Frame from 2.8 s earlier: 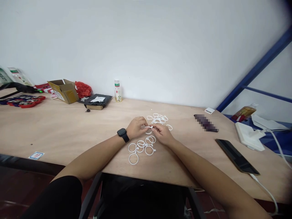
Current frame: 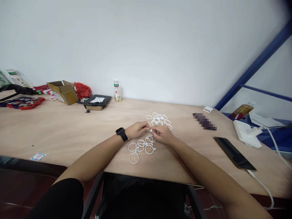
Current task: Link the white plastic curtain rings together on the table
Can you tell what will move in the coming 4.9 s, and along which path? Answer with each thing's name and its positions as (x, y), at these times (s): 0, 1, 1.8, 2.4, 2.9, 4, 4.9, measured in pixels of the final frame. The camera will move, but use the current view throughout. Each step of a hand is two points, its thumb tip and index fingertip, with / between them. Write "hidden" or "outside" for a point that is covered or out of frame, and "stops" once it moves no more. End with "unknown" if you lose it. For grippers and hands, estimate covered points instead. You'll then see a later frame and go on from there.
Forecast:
white plastic curtain ring: (151, 131) (158, 127) hidden hidden hidden hidden hidden
white plastic curtain ring: (127, 136) (127, 136) (142, 130) (149, 129) (148, 131) hidden hidden
left hand: (149, 129)/(148, 131) (140, 130)/(138, 126) (145, 128)/(143, 125) (148, 129)/(151, 127) (146, 129)/(148, 130) (147, 136)/(149, 135) (147, 134)/(149, 133)
right hand: (153, 132)/(149, 131) (161, 123)/(155, 120) (153, 127)/(151, 124) (151, 129)/(149, 129) (149, 131)/(150, 133) (155, 135)/(150, 135) (153, 136)/(149, 133)

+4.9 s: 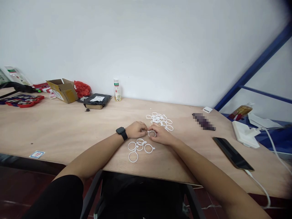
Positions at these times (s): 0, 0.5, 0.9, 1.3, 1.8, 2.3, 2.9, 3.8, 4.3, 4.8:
white plastic curtain ring: (151, 133) (149, 130) (149, 130) (148, 131) (158, 130) hidden hidden hidden hidden hidden
white plastic curtain ring: hidden hidden hidden hidden (139, 131) (145, 132) (147, 134) (148, 133) (156, 127) (159, 130)
left hand: (146, 133)/(148, 133) (149, 131)/(150, 131) (147, 129)/(150, 129) (145, 129)/(148, 131) (138, 129)/(140, 127) (144, 128)/(146, 128) (145, 130)/(149, 130) (146, 131)/(150, 131) (151, 137)/(153, 126) (157, 161)/(162, 143)
right hand: (152, 136)/(148, 132) (150, 131)/(149, 131) (152, 130)/(148, 131) (150, 132)/(146, 133) (161, 122)/(159, 120) (148, 133)/(143, 132) (150, 134)/(146, 135) (152, 135)/(148, 136) (159, 124)/(154, 122) (159, 122)/(157, 117)

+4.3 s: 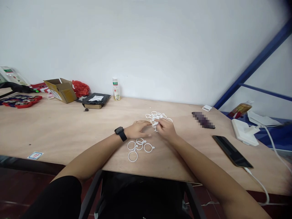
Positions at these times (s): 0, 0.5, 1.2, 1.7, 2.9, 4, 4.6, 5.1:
white plastic curtain ring: (148, 148) (150, 148) (149, 133) (149, 130) (155, 128) hidden hidden hidden
white plastic curtain ring: (140, 141) hidden hidden hidden (138, 128) (150, 128) (151, 130) (151, 131)
white plastic curtain ring: (133, 156) (133, 154) (132, 143) stops
left hand: (151, 136)/(153, 125) (156, 160)/(161, 142) (144, 125)/(148, 124) (150, 130)/(149, 130) (139, 125)/(140, 124) (149, 129)/(150, 129) (150, 131)/(150, 130) (151, 133)/(151, 132)
right hand: (159, 123)/(153, 121) (159, 121)/(157, 116) (155, 135)/(150, 136) (152, 131)/(150, 131) (159, 121)/(155, 116) (152, 129)/(148, 129) (152, 131)/(150, 131) (155, 132)/(151, 133)

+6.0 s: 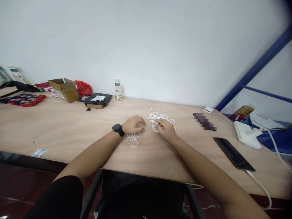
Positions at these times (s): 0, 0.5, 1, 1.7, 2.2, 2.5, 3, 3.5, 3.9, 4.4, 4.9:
white plastic curtain ring: (136, 134) (143, 130) (149, 129) (149, 126) hidden hidden hidden hidden hidden hidden hidden
white plastic curtain ring: (130, 136) (138, 135) (141, 136) (141, 136) (144, 131) (147, 130) (152, 130) (155, 132) (156, 126) hidden hidden
white plastic curtain ring: (133, 143) (133, 143) (133, 143) (133, 143) (133, 143) (133, 143) (135, 143) (139, 136) (140, 135) (146, 130) (149, 129)
left hand: (143, 128)/(145, 126) (143, 127)/(142, 127) (148, 129)/(151, 127) (145, 129)/(151, 121) (144, 128)/(144, 128) (146, 127)/(146, 127) (143, 145)/(148, 128) (146, 129)/(145, 125) (142, 135)/(140, 130) (149, 128)/(146, 128) (147, 129)/(151, 128)
right hand: (159, 124)/(153, 121) (154, 126)/(151, 124) (152, 129)/(150, 130) (152, 128)/(151, 129) (152, 127)/(150, 125) (150, 130)/(148, 132) (155, 128)/(151, 129) (157, 129)/(153, 131) (159, 123)/(155, 120) (151, 129)/(148, 127) (150, 130)/(148, 131)

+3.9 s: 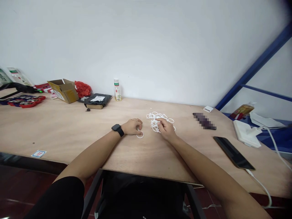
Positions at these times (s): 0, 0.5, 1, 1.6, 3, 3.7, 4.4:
white plastic curtain ring: (140, 134) (146, 129) (149, 128) (148, 131) hidden hidden hidden
pile of white curtain rings: (159, 119) (159, 119) (159, 119) (159, 119) (154, 123) (152, 136) (154, 141)
left hand: (142, 135)/(140, 130) (148, 128)/(146, 127) (146, 129)/(151, 127) (145, 129)/(150, 131) (148, 128)/(144, 116) (149, 128)/(150, 123) (149, 129)/(150, 128)
right hand: (159, 123)/(155, 120) (150, 129)/(148, 126) (150, 130)/(148, 131) (149, 131)/(148, 133) (151, 114)/(150, 112) (156, 125)/(153, 120) (151, 131)/(148, 124)

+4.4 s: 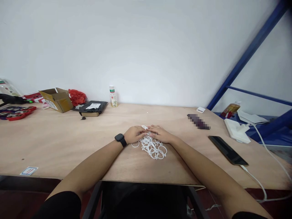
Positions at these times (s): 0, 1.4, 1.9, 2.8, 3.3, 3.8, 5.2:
white plastic curtain ring: hidden (147, 132) (147, 128) (147, 131) (148, 130) (158, 118) (152, 122)
left hand: (147, 134)/(148, 133) (146, 134)/(147, 133) (145, 129)/(148, 127) (147, 129)/(146, 130) (147, 129)/(146, 130) (141, 128)/(141, 127) (147, 130)/(146, 130)
right hand: (149, 135)/(145, 129) (149, 133)/(147, 133) (149, 128)/(148, 129) (148, 129)/(145, 130) (149, 129)/(146, 129) (160, 121)/(156, 121) (148, 130)/(148, 131)

